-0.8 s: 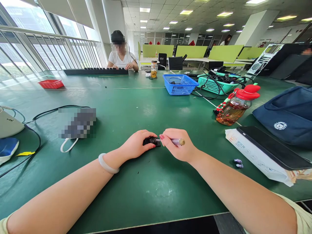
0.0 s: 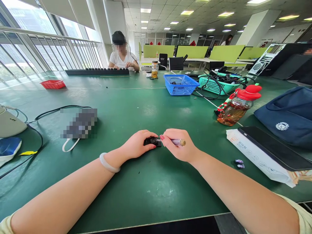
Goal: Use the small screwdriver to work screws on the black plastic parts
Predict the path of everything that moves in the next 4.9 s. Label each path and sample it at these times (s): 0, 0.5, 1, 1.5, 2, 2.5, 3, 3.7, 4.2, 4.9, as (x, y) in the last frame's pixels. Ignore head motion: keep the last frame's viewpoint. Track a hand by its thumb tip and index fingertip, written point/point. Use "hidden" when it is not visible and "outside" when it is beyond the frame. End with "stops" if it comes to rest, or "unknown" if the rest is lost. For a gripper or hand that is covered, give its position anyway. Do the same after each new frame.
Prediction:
right hand: (161, 135)/(172, 147) (161, 135)/(172, 147) (161, 136)/(172, 147) (161, 135)/(172, 147) (161, 136)/(171, 148) (161, 135)/(172, 148) (161, 135)/(172, 147) (161, 135)/(172, 147) (161, 136)/(172, 148) (165, 128)/(171, 145)

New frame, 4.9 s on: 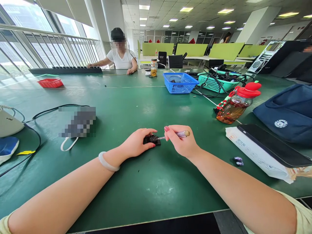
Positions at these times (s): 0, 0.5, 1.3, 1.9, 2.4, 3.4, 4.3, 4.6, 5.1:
small screwdriver with gold cap: (174, 136) (175, 134) (175, 129) (174, 128) (174, 128) (174, 128) (174, 126) (174, 127) (171, 126)
right hand: (164, 127)/(171, 143) (166, 123)/(173, 139) (171, 118)/(174, 133) (171, 122)/(175, 127) (172, 122)/(175, 126) (171, 121)/(175, 128) (167, 119)/(175, 127) (168, 120)/(175, 127) (169, 117)/(175, 124)

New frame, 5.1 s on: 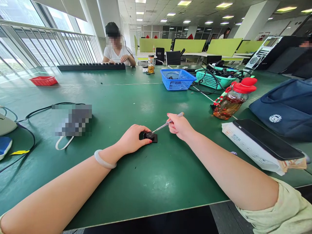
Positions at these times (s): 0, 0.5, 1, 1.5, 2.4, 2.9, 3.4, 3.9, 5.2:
right hand: (165, 114)/(171, 120) (163, 113)/(172, 120) (165, 114)/(169, 119) (164, 114)/(169, 119) (164, 113)/(164, 116) (166, 112)/(164, 115) (165, 113)/(165, 115) (164, 113)/(165, 116) (161, 116)/(164, 118)

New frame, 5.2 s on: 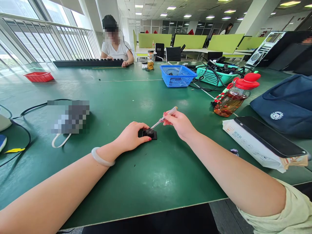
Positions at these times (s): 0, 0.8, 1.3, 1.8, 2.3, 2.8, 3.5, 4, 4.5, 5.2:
small screwdriver with gold cap: (164, 118) (164, 121) (161, 121) (164, 120) (166, 118) (175, 114) (175, 114) (179, 112) stops
black rectangular plastic frame: (148, 135) (148, 134) (149, 135) (149, 134) (150, 133) (150, 127) (132, 130) stops
round black plastic part: (150, 132) (162, 148) (162, 148) (162, 148) (162, 148) (162, 148) (162, 148) (162, 148) (160, 150) (159, 138)
left hand: (151, 138)/(150, 131) (151, 138)/(150, 132) (151, 140)/(151, 132) (152, 138)/(152, 130) (152, 137)/(153, 128) (148, 129)/(152, 122) (152, 143)/(157, 132) (162, 157)/(169, 152) (158, 151)/(163, 149) (157, 138)/(163, 136)
right hand: (161, 112)/(163, 115) (165, 113)/(166, 116) (156, 121)/(158, 123) (160, 119)/(161, 120) (161, 117)/(162, 120) (171, 112)/(169, 115) (174, 111)/(173, 114) (177, 108)/(175, 111) stops

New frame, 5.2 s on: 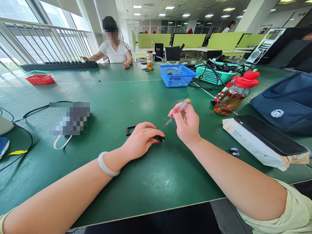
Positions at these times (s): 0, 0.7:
round black plastic part: (159, 138) (147, 127)
left hand: (157, 138)/(163, 136) (148, 130)/(149, 126)

